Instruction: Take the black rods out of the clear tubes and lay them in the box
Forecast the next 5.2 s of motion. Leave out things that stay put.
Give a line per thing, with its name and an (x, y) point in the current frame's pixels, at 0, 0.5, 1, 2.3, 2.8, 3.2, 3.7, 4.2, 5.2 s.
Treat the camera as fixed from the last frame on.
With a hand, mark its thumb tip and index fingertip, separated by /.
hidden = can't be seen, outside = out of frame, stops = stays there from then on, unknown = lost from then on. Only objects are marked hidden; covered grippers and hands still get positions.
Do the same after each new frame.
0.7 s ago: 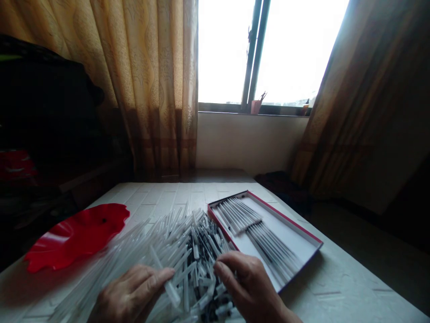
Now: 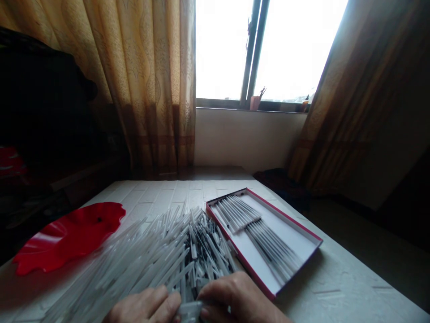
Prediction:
clear plastic tube: (188, 309) (164, 248) (168, 241) hidden hidden hidden hidden hidden hidden
clear plastic tube: hidden hidden hidden (246, 237) (213, 262) (195, 271) (189, 265) stops
right hand: (205, 312)/outside (218, 261)/(209, 258) (225, 248)/(214, 238) (256, 243)/(256, 248) (215, 252)/(216, 259) (203, 264)/(205, 272) (220, 246)/(215, 246) (219, 250)/(213, 244) (217, 248)/(211, 249)

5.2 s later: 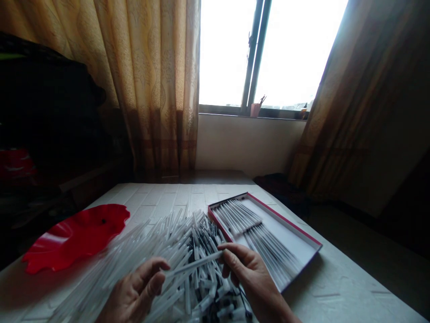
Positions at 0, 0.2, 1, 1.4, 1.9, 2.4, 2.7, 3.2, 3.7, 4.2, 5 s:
clear plastic tube: (193, 265) (191, 261) (192, 263) (192, 264) (192, 263) (190, 268) (192, 264) (191, 264) (191, 266) (190, 266) (181, 260)
left hand: (164, 272)/(165, 281) (166, 276)/(163, 268) (165, 279)/(164, 270) (164, 271)/(158, 291) (164, 276)/(164, 273) (167, 281)/(167, 269) (165, 277)/(166, 276) (165, 280)/(168, 272) (167, 280)/(172, 272) (167, 281)/(172, 273) (166, 279)/(169, 269)
right hand: (222, 249)/(215, 251) (223, 248)/(216, 250) (223, 249)/(216, 251) (221, 252)/(214, 249) (221, 252)/(215, 251) (222, 250)/(216, 255) (220, 253)/(214, 252) (220, 253)/(215, 253) (218, 256)/(213, 255) (216, 256)/(211, 255) (224, 258)/(219, 262)

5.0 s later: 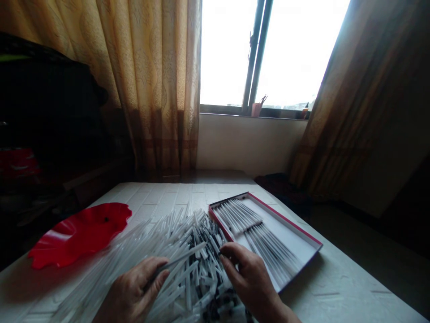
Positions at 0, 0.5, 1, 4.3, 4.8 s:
clear plastic tube: (181, 257) (186, 263) (187, 263) hidden (183, 287)
right hand: (224, 256)/(219, 259) (220, 256)/(212, 251) (222, 249)/(222, 252) (206, 280)/(198, 271) (189, 303)/(178, 271)

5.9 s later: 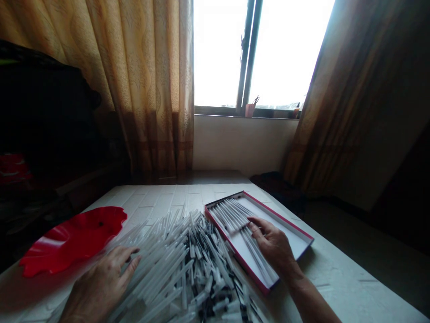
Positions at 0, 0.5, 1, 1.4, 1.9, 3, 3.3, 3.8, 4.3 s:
clear plastic tube: hidden (250, 244) (245, 228) (230, 242) (196, 268) (187, 264) (185, 264) (185, 260) (184, 259)
left hand: (136, 255)/(139, 251) (142, 257)/(144, 254) (148, 261)/(150, 255) (168, 283)/(171, 262) (173, 292)/(175, 278) (162, 284)/(166, 271) (159, 271)/(158, 293) (160, 274)/(158, 264) (160, 274)/(160, 264)
right hand: (250, 223)/(245, 218) (251, 246)/(248, 247) (249, 236)/(245, 234) (228, 244)/(229, 244) (204, 258)/(205, 259) (214, 251)/(210, 251) (212, 254)/(207, 248) (212, 249)/(209, 250) (211, 249)/(207, 249)

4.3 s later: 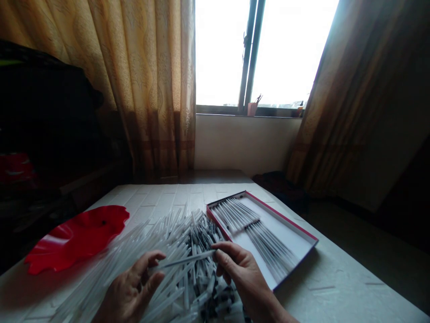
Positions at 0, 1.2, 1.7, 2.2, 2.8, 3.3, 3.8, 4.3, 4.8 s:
clear plastic tube: (186, 259) (187, 261) (186, 260) (187, 260) (187, 260) (186, 261) (177, 254) (180, 260) (182, 261)
left hand: (162, 274)/(162, 263) (162, 274)/(163, 273) (160, 272)/(161, 265) (160, 271)/(162, 264) (160, 271)/(163, 264) (163, 275)/(167, 263) (159, 270)/(163, 260) (162, 274)/(166, 267) (163, 275)/(166, 267)
right hand: (214, 250)/(209, 249) (212, 250)/(209, 248) (213, 250)/(209, 250) (214, 251)/(209, 250) (213, 251)/(209, 250) (212, 251)/(209, 250) (214, 250)/(214, 250) (214, 251)/(212, 248) (220, 244)/(219, 250)

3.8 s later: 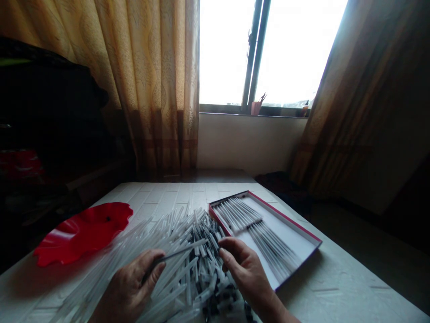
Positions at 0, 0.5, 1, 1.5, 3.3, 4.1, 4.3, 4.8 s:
clear plastic tube: (180, 251) (183, 257) (185, 258) (165, 243) (193, 297) (161, 236) (142, 231) hidden
left hand: (163, 266)/(166, 256) (166, 270)/(169, 263) (166, 271)/(169, 263) (156, 259)/(158, 247) (182, 301)/(192, 283) (150, 252)/(155, 240) (137, 244)/(142, 231) (140, 247)/(149, 239)
right hand: (217, 248)/(217, 248) (216, 249)/(214, 246) (222, 242)/(222, 248) (232, 238)/(231, 238) (192, 305)/(202, 303) (223, 250)/(216, 245) (219, 252)/(215, 247) (232, 241)/(227, 244)

